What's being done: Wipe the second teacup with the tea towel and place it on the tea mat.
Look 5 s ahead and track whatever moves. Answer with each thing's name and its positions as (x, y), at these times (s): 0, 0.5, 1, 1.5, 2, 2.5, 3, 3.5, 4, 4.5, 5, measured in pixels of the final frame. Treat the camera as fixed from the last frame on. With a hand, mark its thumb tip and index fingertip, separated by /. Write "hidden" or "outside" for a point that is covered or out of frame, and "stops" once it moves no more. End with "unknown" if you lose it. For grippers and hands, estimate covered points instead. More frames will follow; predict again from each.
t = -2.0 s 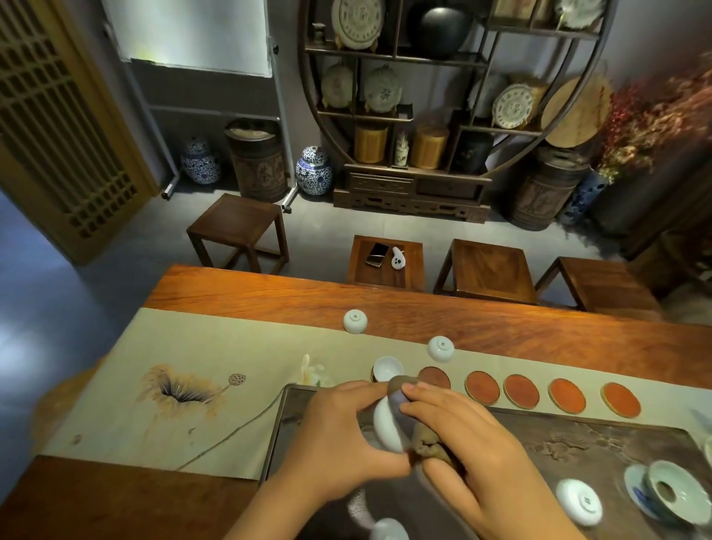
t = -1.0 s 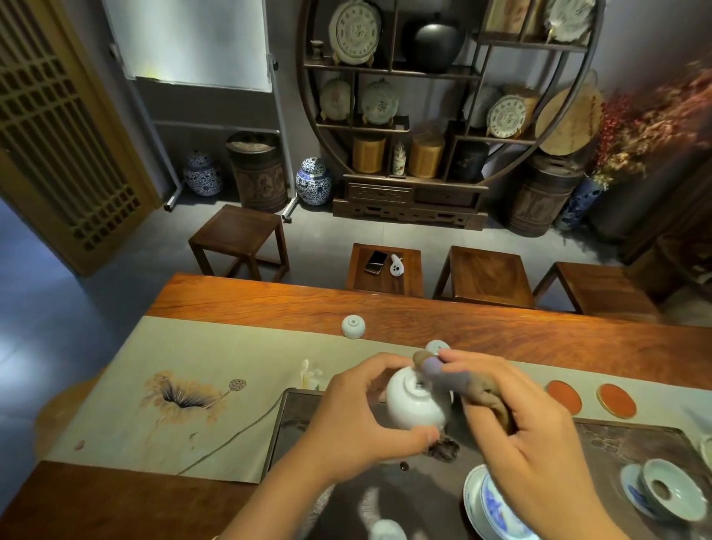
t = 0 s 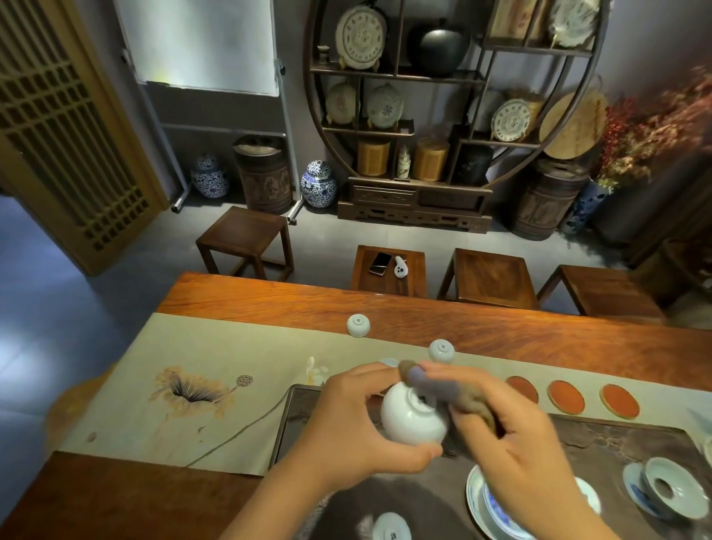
small white teacup: (414, 414) (420, 434) (409, 413) (410, 406) (401, 410) (401, 409) (423, 402) (408, 399) (421, 414) (428, 411) (418, 400)
grey-brown tea towel: (456, 395) (458, 421) (444, 408) (470, 393) (435, 396) (428, 397) (468, 390) (470, 414) (475, 425) (475, 440) (467, 442)
left hand: (434, 443)/(425, 390) (440, 465)/(416, 418) (432, 441)/(429, 397) (436, 439)/(426, 376) (426, 444)/(419, 384) (424, 437)/(410, 403) (450, 435)/(437, 364) (432, 432)/(423, 365) (437, 454)/(434, 367) (449, 465)/(426, 349) (452, 442)/(409, 369)
right hand: (459, 408)/(421, 380) (476, 433)/(432, 402) (453, 423)/(427, 391) (473, 392)/(438, 370) (445, 424)/(415, 373) (459, 420)/(422, 375) (469, 405)/(437, 356) (476, 411)/(450, 374) (457, 398)/(437, 375) (455, 402)/(433, 374) (456, 412)/(439, 383)

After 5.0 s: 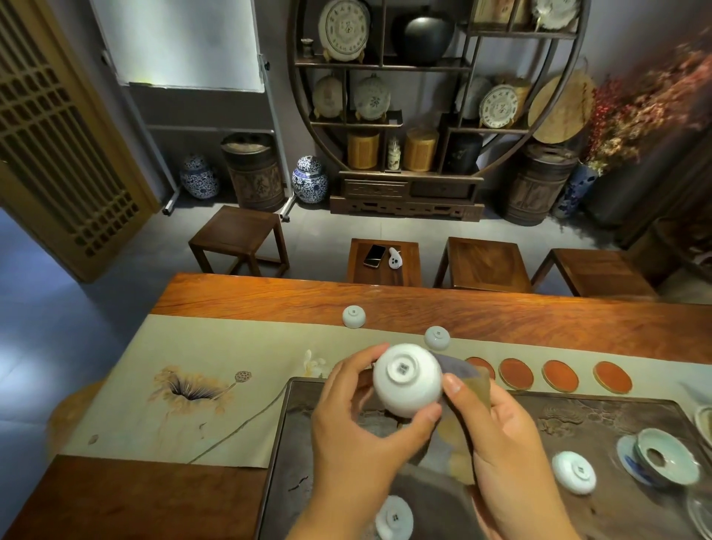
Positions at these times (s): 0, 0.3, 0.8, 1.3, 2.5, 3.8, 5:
small white teacup: (407, 380) (408, 390) (383, 381) hidden (393, 417) (393, 391) (405, 387)
grey-brown tea towel: (456, 418) (461, 378) (429, 389) (394, 399) (421, 403) (447, 406) (444, 372)
left hand: (442, 418)/(397, 350) (426, 428)/(405, 353) (407, 421)/(392, 349) (404, 435)/(400, 357) (413, 447)/(398, 384) (420, 421)/(394, 361) (434, 416)/(406, 352)
right hand: (444, 389)/(428, 363) (442, 381)/(432, 350) (445, 417)/(412, 368) (431, 440)/(378, 407) (442, 417)/(395, 389) (447, 409)/(417, 378) (446, 381)/(426, 342)

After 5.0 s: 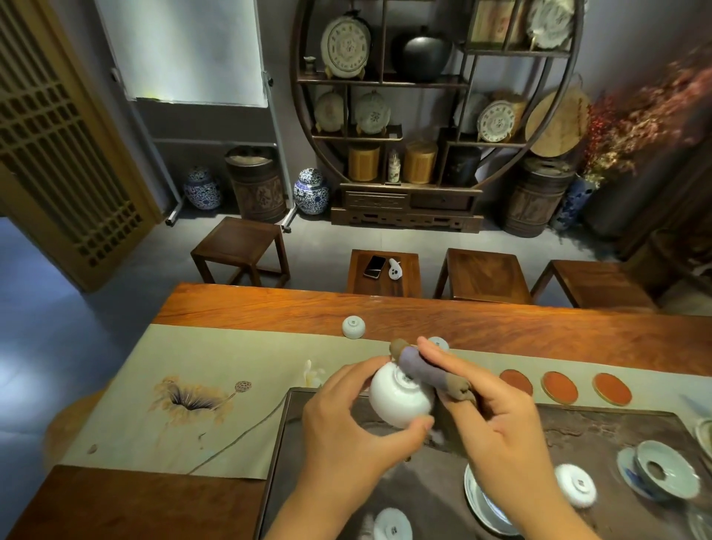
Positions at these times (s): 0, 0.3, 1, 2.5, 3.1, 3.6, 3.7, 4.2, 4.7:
small white teacup: (400, 395) (386, 399) (378, 380) (386, 396) (412, 417) (404, 408) (401, 397) (405, 374) (429, 365)
grey-brown tea towel: (438, 381) (449, 399) (453, 412) (455, 425) (453, 410) (454, 422) (454, 420) (462, 415) (500, 412)
left hand: (429, 424)/(402, 361) (408, 434)/(386, 363) (404, 416)/(375, 348) (403, 408)/(391, 369) (409, 398)/(421, 394) (379, 384)/(402, 380) (394, 375)/(403, 374) (426, 411)/(411, 358) (441, 385)/(432, 349)
right hand: (441, 390)/(421, 351) (457, 401)/(429, 370) (461, 413)/(435, 380) (462, 427)/(433, 394) (456, 412)/(426, 379) (457, 419)/(428, 384) (460, 420)/(431, 387) (470, 411)/(441, 374) (507, 415)/(483, 378)

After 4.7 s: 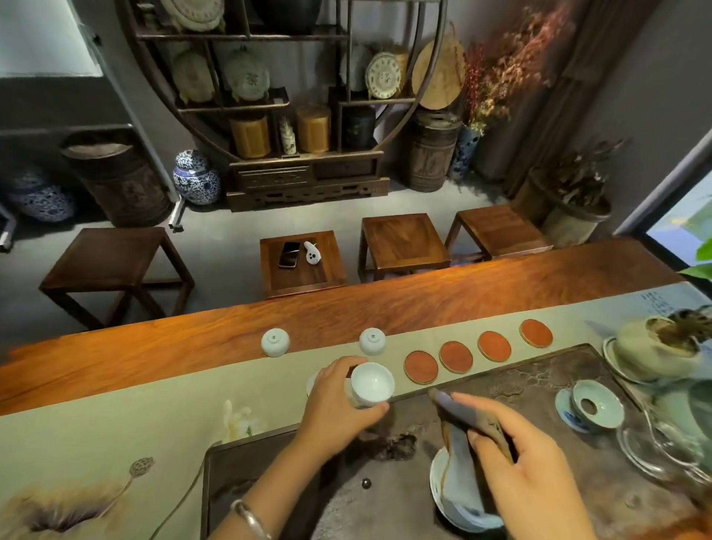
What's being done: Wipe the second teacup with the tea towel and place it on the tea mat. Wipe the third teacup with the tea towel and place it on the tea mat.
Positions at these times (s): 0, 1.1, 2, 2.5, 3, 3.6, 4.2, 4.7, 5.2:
small white teacup: (275, 342) (275, 342) (275, 342) (276, 342) (277, 342) (337, 401) (426, 514) (382, 535) outside
grey-brown tea towel: (467, 443) (485, 406) hidden hidden (407, 387) (440, 417) (480, 527) outside outside
left hand: (390, 406)/(371, 362) (395, 391)/(372, 355) unknown
right hand: (474, 439)/(441, 407) (488, 403)/(465, 375) unknown

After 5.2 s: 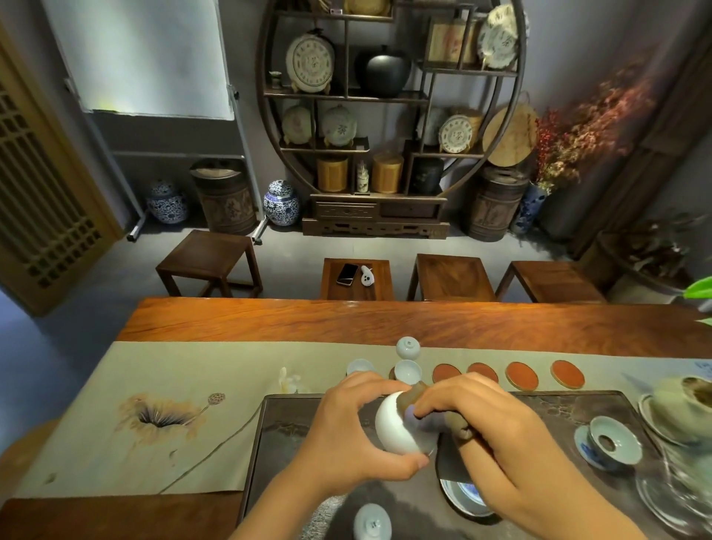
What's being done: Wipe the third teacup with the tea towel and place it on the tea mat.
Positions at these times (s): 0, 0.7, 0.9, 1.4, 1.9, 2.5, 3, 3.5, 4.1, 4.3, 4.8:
small white teacup: (402, 424) (408, 432) (415, 424) (408, 427) (404, 432) (404, 418) (405, 397) (405, 380) (412, 408) (399, 396) (409, 418)
grey-brown tea towel: (445, 425) (453, 435) (475, 414) (483, 407) (459, 435) (454, 435) (445, 407) (443, 387) (443, 389) (445, 394) (458, 381)
left hand: (422, 459)/(418, 391) (429, 462)/(428, 400) (434, 454)/(429, 394) (428, 460)/(423, 398) (428, 464)/(425, 400) (423, 450)/(428, 391) (423, 427)/(426, 381) (422, 412)/(427, 349) (424, 436)/(424, 373) (418, 428)/(410, 368) (422, 454)/(417, 379)
right hand: (459, 425)/(416, 414) (479, 430)/(432, 426) (484, 405)/(445, 393) (494, 398)/(455, 391) (471, 431)/(430, 428) (468, 436)/(419, 416) (454, 431)/(418, 389) (453, 406)/(420, 371) (447, 403)/(404, 368) (438, 390)/(415, 365) (452, 385)/(425, 363)

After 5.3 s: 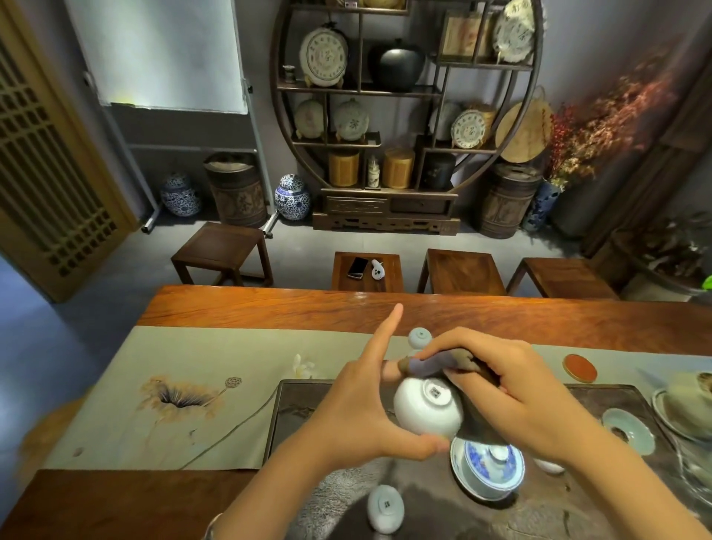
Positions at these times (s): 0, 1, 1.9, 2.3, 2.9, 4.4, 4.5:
small white teacup: (428, 406) hidden (400, 389) (409, 409) (414, 393) (400, 418) (397, 420)
grey-brown tea towel: (458, 370) (404, 408) (465, 442) (436, 419) (477, 407) (428, 413) (424, 419)
left hand: (437, 440)/(400, 302) (422, 442)/(416, 403) (427, 421)/(408, 362) (436, 434)/(427, 383) (431, 421)/(427, 364) (424, 443)/(422, 403) (422, 446)/(416, 404)
right hand: (449, 368)/(418, 363) (444, 440)/(405, 444) (474, 439)/(445, 406) (450, 447)/(417, 410) (478, 409)/(455, 378) (429, 421)/(403, 398) (425, 430)/(399, 406)

